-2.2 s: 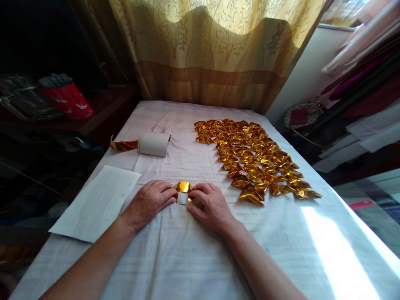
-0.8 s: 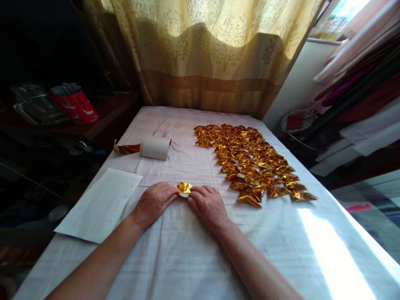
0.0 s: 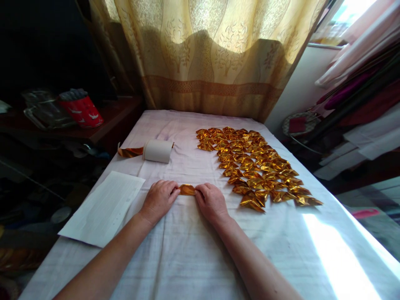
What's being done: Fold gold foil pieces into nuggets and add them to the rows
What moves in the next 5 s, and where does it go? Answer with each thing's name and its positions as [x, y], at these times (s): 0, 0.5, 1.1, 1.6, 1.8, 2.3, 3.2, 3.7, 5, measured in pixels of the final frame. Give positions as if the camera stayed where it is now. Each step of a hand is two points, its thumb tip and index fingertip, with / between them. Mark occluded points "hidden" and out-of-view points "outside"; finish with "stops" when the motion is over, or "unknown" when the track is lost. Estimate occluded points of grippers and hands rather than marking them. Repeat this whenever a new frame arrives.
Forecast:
small folded gold foil nugget: [187, 190] [187, 188] [187, 189] [186, 193] [186, 193] [189, 193] [187, 193] [188, 169] [186, 168]
left hand: [177, 190]/[177, 191] [177, 189]/[180, 187] [177, 195]/[183, 187] [173, 208]/[179, 194] [169, 210]/[175, 198] [187, 206]/[187, 191] [178, 197]/[179, 194] [180, 170]/[181, 170] [176, 171]/[178, 169]
right hand: [196, 190]/[195, 192] [196, 189]/[193, 185] [187, 204]/[188, 186] [190, 205]/[190, 188] [190, 205]/[190, 188] [189, 205]/[191, 188] [196, 196]/[192, 193] [195, 170]/[192, 168] [196, 171]/[191, 171]

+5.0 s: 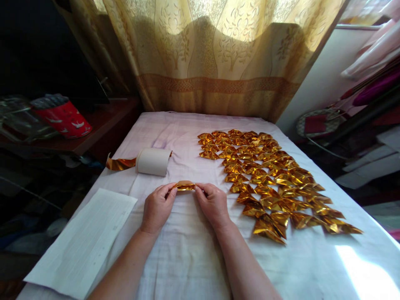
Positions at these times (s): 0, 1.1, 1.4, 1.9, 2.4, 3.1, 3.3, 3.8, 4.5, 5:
small folded gold foil nugget: [185, 186] [186, 189] [187, 189] [187, 186] [187, 189] [208, 161] stops
left hand: [174, 189]/[176, 185] [176, 190]/[180, 188] [177, 191]/[181, 189] [176, 190]/[180, 185] [177, 191]/[180, 185] [176, 189]/[179, 186] [176, 189]/[179, 187] [148, 179]/[156, 188] [143, 178]/[153, 186] [142, 178]/[152, 186]
right hand: [197, 188]/[192, 187] [196, 189]/[192, 190] [196, 189]/[191, 191] [198, 188]/[196, 185] [196, 187]/[192, 187] [215, 159]/[214, 162] [215, 160]/[214, 160] [178, 165]/[178, 155] [163, 169]/[163, 159] [167, 165]/[166, 157]

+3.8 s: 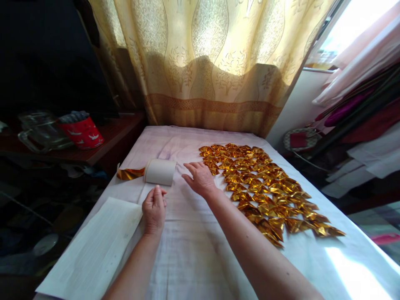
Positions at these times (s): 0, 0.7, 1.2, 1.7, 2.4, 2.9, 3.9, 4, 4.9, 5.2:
gold foil sheet with white back: hidden [161, 171] [161, 172] [197, 195] [208, 211] [207, 226] [202, 224] [202, 223] stops
left hand: [160, 186]/[166, 195] [156, 185]/[163, 194] [155, 186]/[162, 194] [166, 190]/[170, 189] [205, 219]/[205, 212] [196, 225]/[194, 233] [190, 213]/[191, 209] [190, 212]/[191, 208] [192, 209]/[188, 210] [191, 208]/[188, 210]
right hand: [184, 174]/[184, 165] [170, 178]/[170, 169] [174, 174]/[173, 167] [208, 201]/[210, 183] [224, 232]/[214, 225] [221, 222]/[218, 226] [214, 218]/[214, 221] [214, 217]/[214, 220] [214, 212]/[209, 215] [213, 211]/[209, 214]

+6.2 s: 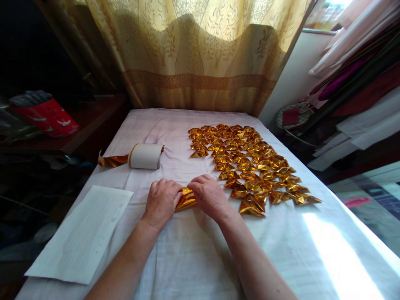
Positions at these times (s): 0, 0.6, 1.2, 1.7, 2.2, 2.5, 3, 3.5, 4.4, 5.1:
left hand: [181, 193]/[181, 193] [181, 193]/[184, 190] [186, 206]/[185, 192] [178, 209]/[185, 194] [176, 208]/[184, 193] [180, 211]/[184, 206] [181, 211]/[182, 212] [180, 208]/[181, 207] [177, 204]/[173, 211] [177, 205]/[177, 202]
right hand: [192, 189]/[188, 191] [199, 225]/[193, 209] [202, 223]/[197, 208] [197, 223]/[194, 206] [203, 227]/[201, 207] [202, 226]/[201, 208] [197, 211]/[195, 210] [201, 205]/[197, 205] [201, 198]/[207, 204] [201, 198]/[207, 203]

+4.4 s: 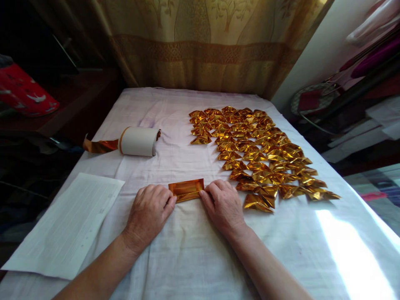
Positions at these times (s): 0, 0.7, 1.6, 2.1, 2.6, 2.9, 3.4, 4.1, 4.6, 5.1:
left hand: [173, 196]/[169, 203] [173, 197]/[173, 194] [174, 213]/[183, 199] [171, 218]/[177, 200] [170, 218]/[177, 200] [171, 219]/[177, 205] [175, 204]/[173, 206] [178, 208]/[180, 200] [180, 211]/[179, 210] [169, 209]/[180, 199]
right hand: [201, 189]/[207, 196] [200, 189]/[206, 195] [201, 189]/[206, 195] [196, 197]/[190, 189] [191, 218]/[194, 193] [195, 217]/[195, 194] [201, 195]/[200, 183] [204, 198]/[202, 186] [192, 212]/[187, 196] [200, 204]/[190, 197]

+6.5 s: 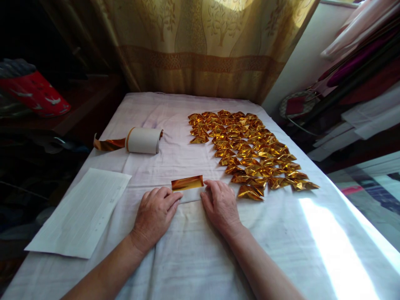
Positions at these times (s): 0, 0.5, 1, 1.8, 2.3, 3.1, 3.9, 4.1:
gold foil sheet with white back: [188, 189] [187, 188] [188, 187] [188, 188] [188, 190] [192, 196] [185, 191] [185, 191]
left hand: [177, 200]/[181, 195] [180, 200]/[181, 197] [189, 211]/[194, 201] [178, 199]/[177, 189] [177, 200]/[178, 198] [189, 216]/[191, 198] [179, 203]/[180, 202] [174, 196]/[177, 190]
right hand: [204, 192]/[203, 186] [192, 194]/[201, 192] [203, 192]/[206, 193] [202, 194]/[204, 180] [203, 196]/[201, 190] [203, 190]/[203, 180] [198, 195]/[195, 198] [196, 189]/[197, 193]

